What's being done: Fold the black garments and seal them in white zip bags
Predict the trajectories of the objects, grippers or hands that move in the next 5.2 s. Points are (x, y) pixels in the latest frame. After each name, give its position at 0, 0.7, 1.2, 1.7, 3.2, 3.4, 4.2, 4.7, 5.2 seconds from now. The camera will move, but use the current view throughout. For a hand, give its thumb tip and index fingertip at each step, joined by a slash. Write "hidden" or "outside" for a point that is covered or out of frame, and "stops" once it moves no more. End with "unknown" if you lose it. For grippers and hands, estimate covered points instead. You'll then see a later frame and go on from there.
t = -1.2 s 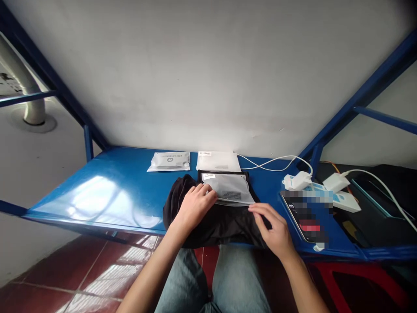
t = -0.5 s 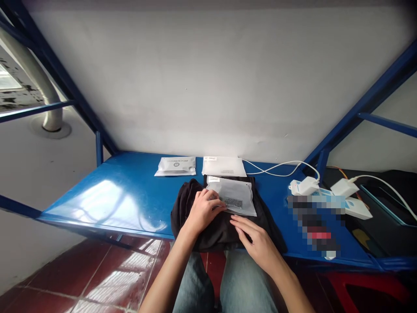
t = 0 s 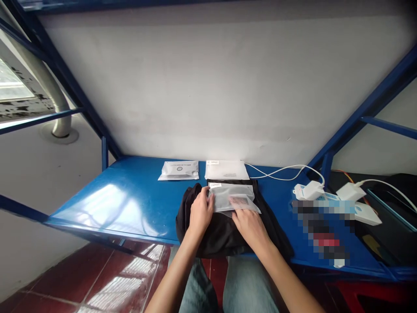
frosted white zip bag with small label: (233, 197) (232, 195) (225, 167) stops
black garment: (225, 230) (225, 230) (225, 230) (225, 230) (228, 219) (226, 219) (230, 217) stops
left hand: (213, 195)/(213, 188) (211, 192)/(216, 190) (210, 168)/(212, 163) (216, 182)/(214, 179) (212, 200)/(208, 186) (220, 207)/(206, 193) (182, 204)/(184, 190) (201, 234)/(203, 233) (214, 179)/(216, 178)
right hand: (234, 210)/(228, 196) (248, 193)/(251, 180) (219, 173)/(217, 167) (237, 181)/(231, 174) (273, 215)/(267, 208) (263, 216)/(261, 207) (269, 211)/(265, 206) (283, 262)/(278, 258) (258, 189)/(249, 184)

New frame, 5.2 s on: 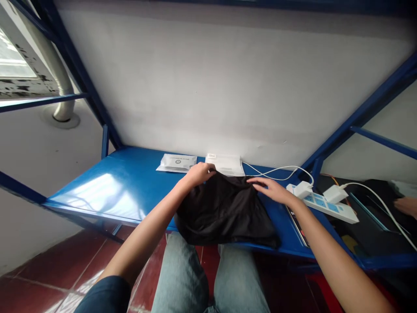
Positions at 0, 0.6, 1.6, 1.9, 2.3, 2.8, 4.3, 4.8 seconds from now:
white zip bag with black logo: (177, 163) (177, 163) (177, 163) (177, 163) (177, 163) (177, 163) (218, 198) (233, 201)
left hand: (214, 173)/(216, 172) (219, 202)/(216, 189) (222, 195)/(218, 185) (221, 194)/(218, 184) (211, 195)/(212, 190) (188, 202)/(188, 191) (246, 221)/(244, 216) (206, 210)/(205, 211)
right hand: (254, 184)/(247, 180) (230, 208)/(235, 193) (227, 190)/(230, 180) (226, 189)/(230, 179) (225, 194)/(223, 183) (218, 204)/(216, 192) (253, 218)/(247, 218) (269, 213)/(262, 215)

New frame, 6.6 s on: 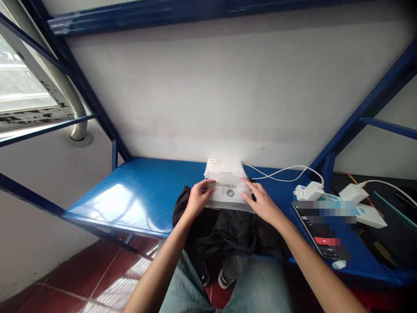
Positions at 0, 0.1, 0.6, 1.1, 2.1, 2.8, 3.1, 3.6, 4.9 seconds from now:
white zip bag with black logo: (229, 192) (228, 179) (224, 167) stops
black garment: (227, 226) (227, 226) (227, 226) (227, 226) (230, 215) (228, 216) (225, 218) (226, 212) (226, 212)
left hand: (213, 188)/(216, 181) (213, 174)/(216, 168) (212, 169)/(214, 165) (233, 221)/(225, 224) (223, 202)/(221, 201) (180, 202)/(177, 186) (204, 220)/(209, 211) (212, 206)/(217, 200) (220, 211)/(217, 194)
right hand: (244, 192)/(243, 178) (236, 179)/(235, 167) (220, 174)/(219, 168) (247, 228)/(247, 212) (263, 216)/(258, 207) (268, 202)/(270, 203) (272, 242)/(267, 232) (265, 224)/(258, 210) (228, 213)/(232, 198)

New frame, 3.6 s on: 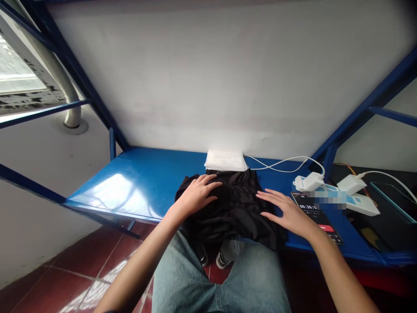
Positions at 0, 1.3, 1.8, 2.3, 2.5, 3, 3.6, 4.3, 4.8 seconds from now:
left hand: (213, 196)/(218, 190) (220, 200)/(218, 185) unknown
right hand: (265, 213)/(258, 199) (228, 203)/(232, 188) (229, 203)/(232, 189) unknown

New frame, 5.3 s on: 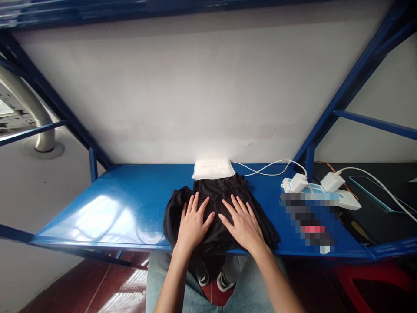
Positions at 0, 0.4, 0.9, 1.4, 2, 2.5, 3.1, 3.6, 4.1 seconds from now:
left hand: (211, 214)/(209, 198) (206, 194)/(203, 181) (200, 184)/(200, 181) (193, 237)/(201, 218) (185, 234)/(194, 231) (191, 231)/(192, 230) (194, 208)/(193, 202) (207, 214)/(211, 201) (155, 215)/(162, 207)
right hand: (221, 215)/(222, 199) (236, 193)/(237, 179) (240, 185)/(243, 180) (256, 245)/(244, 223) (266, 222)/(259, 221) (262, 230)/(260, 229) (250, 205)/(243, 191) (219, 220)/(218, 202) (162, 224)/(165, 206)

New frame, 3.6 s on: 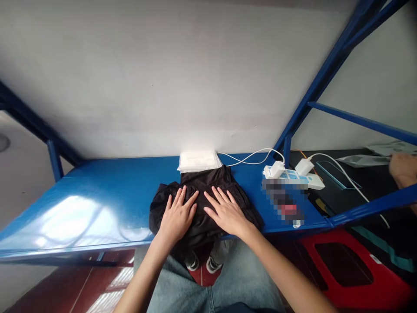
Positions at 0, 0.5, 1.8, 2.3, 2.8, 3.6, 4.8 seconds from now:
white zip bag with black logo: (199, 160) (199, 160) (199, 160) (199, 160) (199, 160) (198, 162) (185, 207)
black garment: (202, 209) (206, 210) (207, 211) (202, 210) (202, 205) (207, 208) (213, 211)
left hand: (194, 206)/(199, 192) (139, 212)/(146, 203) (183, 205)/(186, 187) (187, 196)/(191, 186) (227, 203)/(232, 191) (185, 165)/(185, 169) (199, 211)/(199, 215)
right hand: (207, 210)/(206, 193) (147, 219)/(149, 201) (195, 204)/(194, 189) (204, 193)/(202, 184) (242, 199)/(240, 194) (203, 159)/(203, 162) (229, 199)/(219, 178)

